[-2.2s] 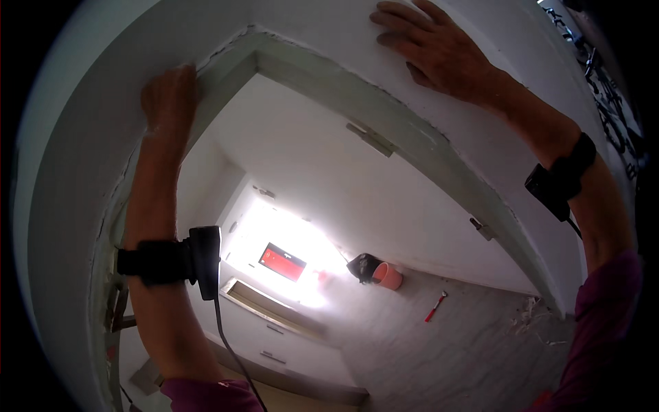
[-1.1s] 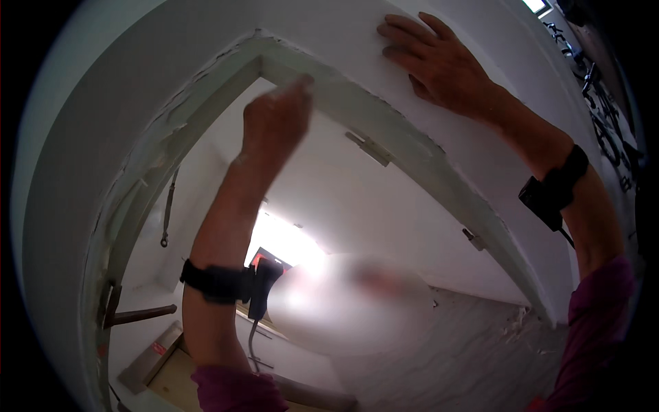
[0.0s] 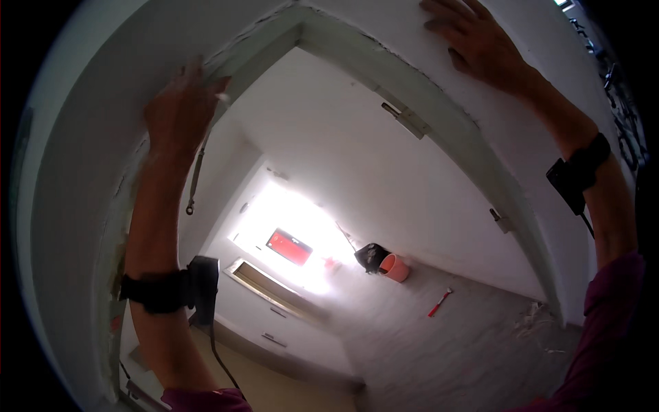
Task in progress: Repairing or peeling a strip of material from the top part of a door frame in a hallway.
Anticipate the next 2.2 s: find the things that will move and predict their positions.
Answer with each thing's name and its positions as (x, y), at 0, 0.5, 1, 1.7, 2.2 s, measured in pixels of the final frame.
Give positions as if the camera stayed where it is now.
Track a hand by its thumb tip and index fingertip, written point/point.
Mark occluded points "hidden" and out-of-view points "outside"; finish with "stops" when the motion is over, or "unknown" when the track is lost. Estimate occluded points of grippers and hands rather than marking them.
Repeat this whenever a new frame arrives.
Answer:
thin strip of masking tape: hidden hidden hidden (172, 124) (134, 188)
left hand: (208, 74)/(199, 69) (196, 67)/(195, 65) (169, 103)/(170, 99) (168, 123)/(158, 127) (114, 210)/(112, 197)

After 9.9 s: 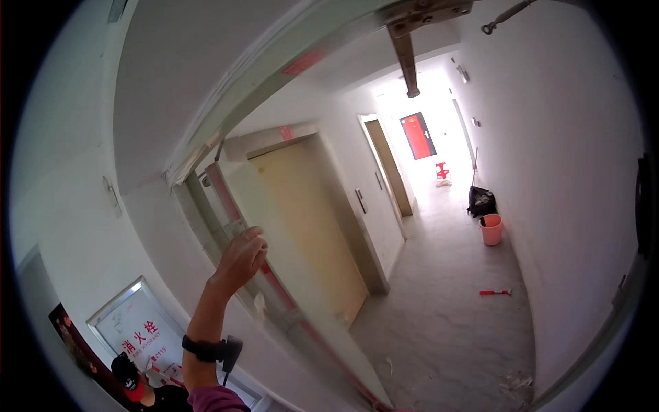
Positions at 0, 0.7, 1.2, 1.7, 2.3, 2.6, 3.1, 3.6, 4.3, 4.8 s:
left hand: (266, 252)/(259, 242) (280, 64)/(268, 30) (287, 58)/(279, 26) (297, 51)/(286, 22) (303, 47)/(288, 20) (296, 50)/(289, 21) (285, 52)/(285, 21) (293, 51)/(279, 21) (302, 78)/(289, 38) (227, 127)/(209, 110)

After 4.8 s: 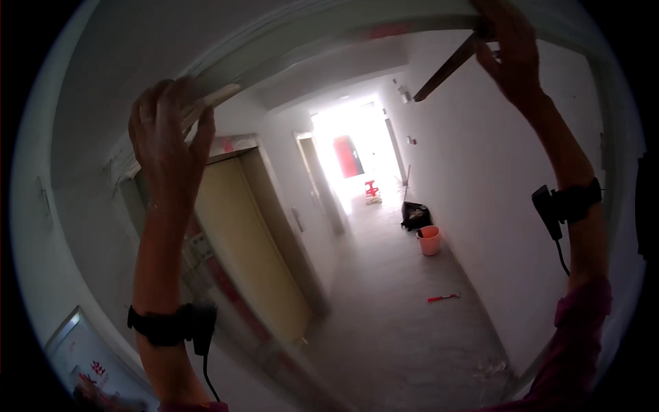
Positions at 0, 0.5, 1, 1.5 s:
beige strip of masking tape: (211, 101) (211, 101) (236, 85) (234, 89)
left hand: (203, 107)/(190, 77) (223, 94)/(217, 70) (225, 83)/(219, 85) (228, 80)/(220, 80)
right hand: (477, 41)/(475, 5) (494, 40)/(493, 7) (498, 40)/(496, 8) (490, 39)/(490, 5)

